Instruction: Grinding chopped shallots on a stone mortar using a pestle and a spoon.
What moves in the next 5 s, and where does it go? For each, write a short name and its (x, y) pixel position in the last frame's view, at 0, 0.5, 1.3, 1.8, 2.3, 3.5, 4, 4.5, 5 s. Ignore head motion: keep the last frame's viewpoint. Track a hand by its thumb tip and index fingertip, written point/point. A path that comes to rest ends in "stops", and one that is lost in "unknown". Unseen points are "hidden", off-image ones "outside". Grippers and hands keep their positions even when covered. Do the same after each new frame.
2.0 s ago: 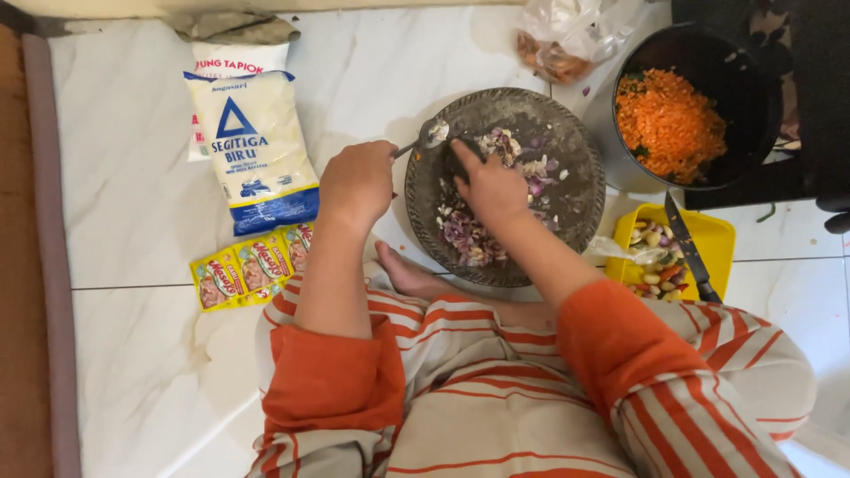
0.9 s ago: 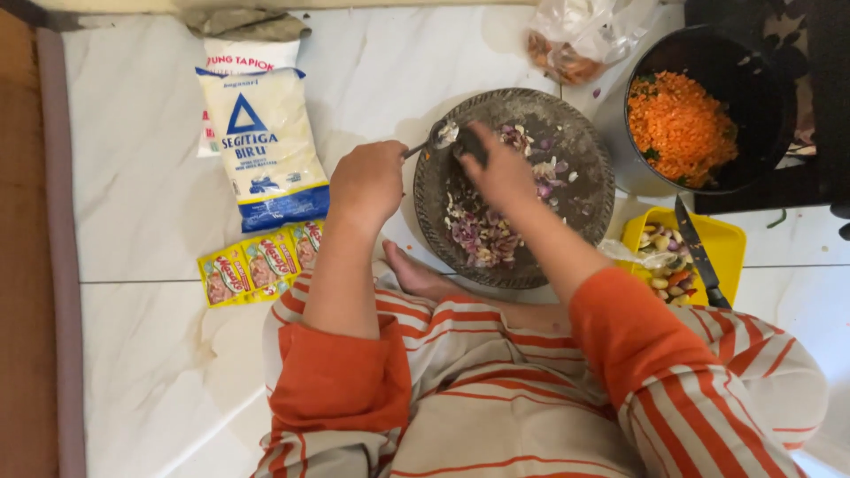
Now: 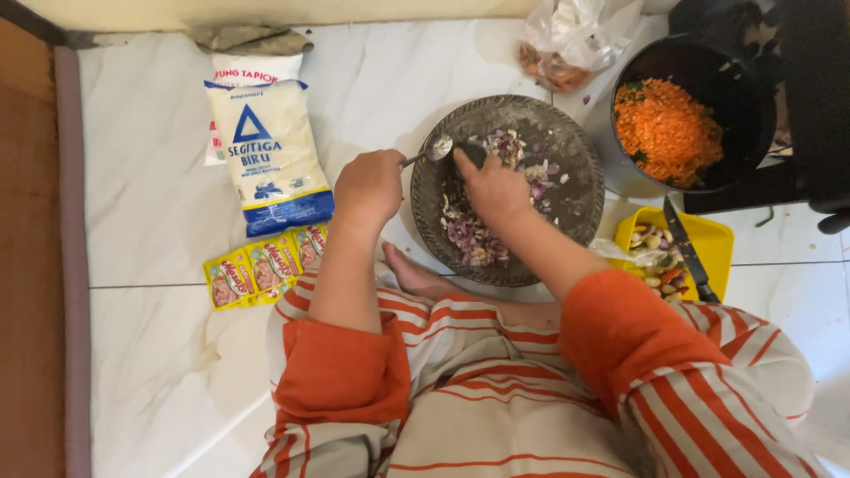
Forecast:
metal spoon: (429, 153) (430, 153) (432, 159) (440, 175) (443, 179) (431, 162) (430, 157) stops
dark stone pestle: (471, 158) (481, 172) (493, 168) (487, 165) (491, 156) (539, 124) (508, 165) (522, 143) (501, 144)
left hand: (391, 166)/(397, 165) (395, 164)/(401, 165) (398, 169)/(403, 167) (400, 183)/(405, 183) (407, 192)/(410, 196) (391, 174)/(401, 168) (392, 170)/(403, 166) (395, 166)/(403, 164) (396, 161)/(403, 163)
right hand: (470, 186)/(460, 151) (478, 188)/(483, 158) (493, 186)/(496, 153) (487, 178)/(493, 151) (483, 185)/(481, 151) (527, 130)/(544, 110) (507, 187)/(512, 152) (513, 172)/(507, 134) (493, 170)/(495, 133)

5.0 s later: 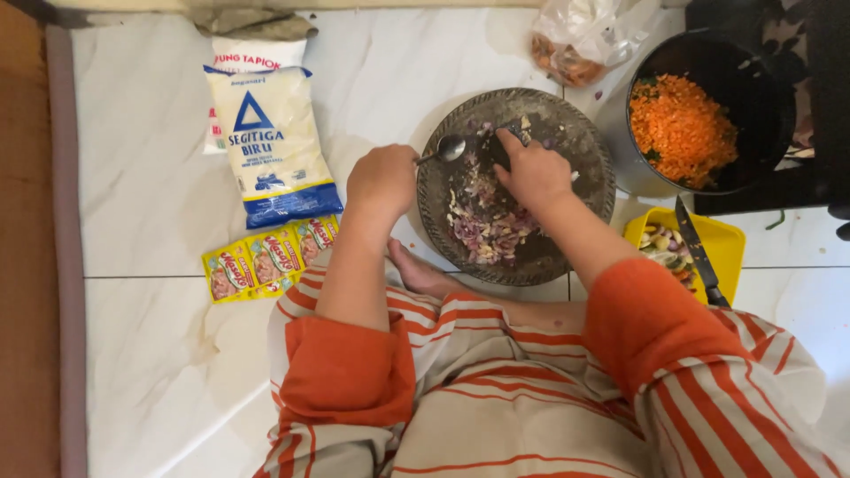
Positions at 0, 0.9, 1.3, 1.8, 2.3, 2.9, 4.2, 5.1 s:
dark stone pestle: (509, 145) (490, 193) (471, 178) (476, 200) (504, 196) (514, 179) (487, 215) (513, 165)
right hand: (500, 170)/(503, 133) (497, 213)/(495, 179) (470, 198)/(474, 161) (480, 218)/(473, 184) (507, 219)/(505, 184) (511, 198)/(511, 164) (489, 235)/(485, 200) (511, 187)/(518, 150)

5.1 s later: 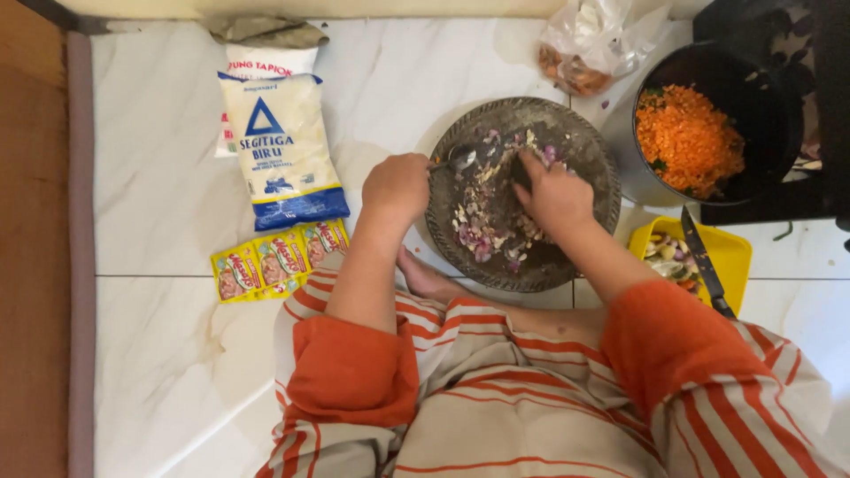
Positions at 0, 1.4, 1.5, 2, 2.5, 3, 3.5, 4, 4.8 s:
metal spoon: (452, 161) (449, 160) (450, 160) (452, 159) (450, 160) (449, 159) (451, 159) (452, 162) (434, 180)
dark stone pestle: (522, 170) (516, 170) (498, 176) (489, 198) (490, 196) (497, 160) (487, 193) (490, 213) (524, 198)
left hand: (422, 171)/(423, 174) (419, 169)/(420, 173) (419, 168)/(419, 171) (419, 167)/(421, 172) (417, 169)/(420, 176) (417, 168)/(419, 169) (419, 168)/(421, 173) (422, 171)/(423, 180) (414, 214)/(419, 212)
right hand: (519, 191)/(527, 155) (513, 190)/(520, 154) (497, 197)/(500, 166) (492, 218)/(491, 187) (495, 216)/(494, 184) (497, 180)/(505, 146) (488, 212)/(487, 179) (491, 231)/(489, 197) (517, 209)/(529, 184)

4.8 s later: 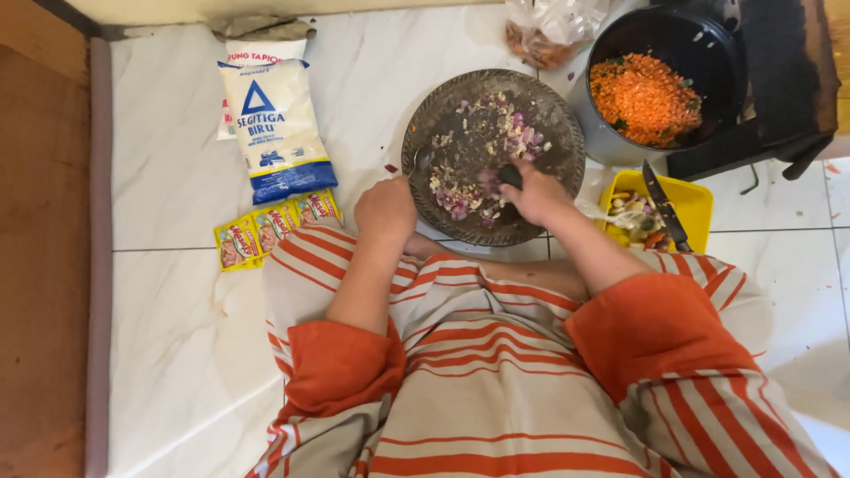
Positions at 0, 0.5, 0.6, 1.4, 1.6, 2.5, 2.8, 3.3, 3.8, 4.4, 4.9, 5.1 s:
metal spoon: (417, 162) (443, 166) (441, 161) (453, 175) (456, 173) (454, 166) (452, 160) (441, 156) (442, 150) (431, 136) (476, 193) (462, 171)
dark stone pestle: (510, 177) (469, 210) (482, 192) (497, 176) (497, 180) (481, 207) (536, 138) (480, 166) (489, 162) (501, 185) (536, 179) (520, 192)
left hand: (399, 195)/(405, 194) (420, 186)/(425, 180) (418, 182)/(423, 175) (439, 191)/(441, 189) (440, 194)/(443, 194) (442, 192)/(450, 196) (443, 192)/(447, 189) (422, 184)/(427, 173) (424, 181)/(430, 171) (412, 165)/(417, 152) (457, 214)/(472, 208) (426, 194)/(447, 184)
right hand: (503, 188)/(515, 163) (479, 218)/(453, 211) (484, 206)/(465, 192) (496, 191)/(500, 161) (495, 208)/(493, 171) (488, 226)/(485, 190) (524, 147)/(534, 128) (481, 178)/(479, 152) (491, 178)/(490, 150) (506, 202)/(499, 172) (530, 190)/(533, 165) (514, 205)/(511, 179)

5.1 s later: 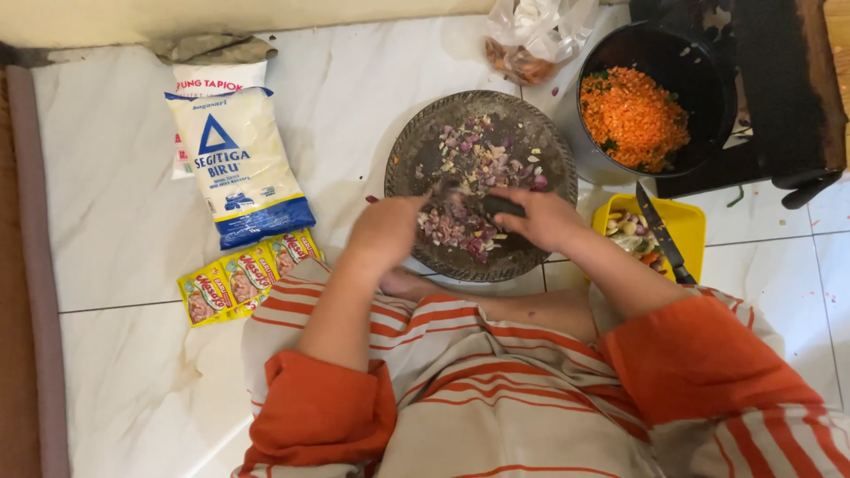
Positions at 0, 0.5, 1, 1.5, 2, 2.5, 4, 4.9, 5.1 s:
metal spoon: (441, 190) (411, 181) (409, 173) (411, 172) (409, 173) (407, 173) (424, 166) (421, 215) (421, 215)
dark stone pestle: (502, 206) (483, 186) (473, 191) (479, 186) (483, 161) (456, 157) (493, 225) (515, 281) (515, 281)
left hand: (405, 216)/(427, 203) (379, 200)/(391, 194) (381, 195)/(392, 186) (382, 193)/(393, 184) (382, 194)/(392, 186) (384, 198)/(394, 188) (387, 181)/(379, 164) (340, 199)/(294, 168) (336, 196)/(289, 168)
right hand: (496, 220)/(492, 192) (487, 201)/(478, 169) (477, 207)/(472, 176) (483, 202)/(474, 170) (483, 171)/(491, 150) (460, 170)/(460, 141) (486, 243)/(492, 199) (537, 171)/(564, 132) (573, 185)/(602, 151)

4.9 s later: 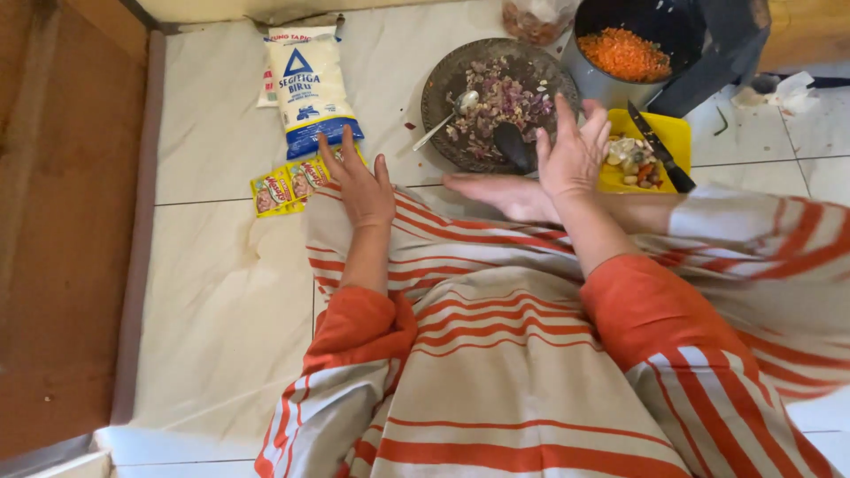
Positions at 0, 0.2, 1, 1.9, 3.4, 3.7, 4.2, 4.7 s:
metal spoon: (448, 118) (448, 118) (448, 118) (448, 118) (468, 153) (463, 134) (462, 106) (459, 101)
dark stone pestle: (511, 146) (511, 146) (511, 146) (511, 146) (498, 137) (519, 113) (492, 115) (493, 140)
round stone mortar: (501, 106) (501, 106) (501, 106) (499, 184) (516, 193) stops
left hand: (380, 158)/(347, 127) (377, 155)/(343, 128) (401, 172)/(374, 149) (445, 235)/(424, 244) (451, 250)/(434, 257) (441, 220)/(438, 238) (443, 210)/(439, 228) (445, 202)/(440, 221)
right hand: (536, 133)/(555, 97) (565, 139)/(584, 106) (562, 220)/(566, 211) (551, 224)/(565, 229) (511, 227)/(528, 207) (537, 181)/(543, 166) (506, 233)/(509, 209) (510, 249)/(520, 237)

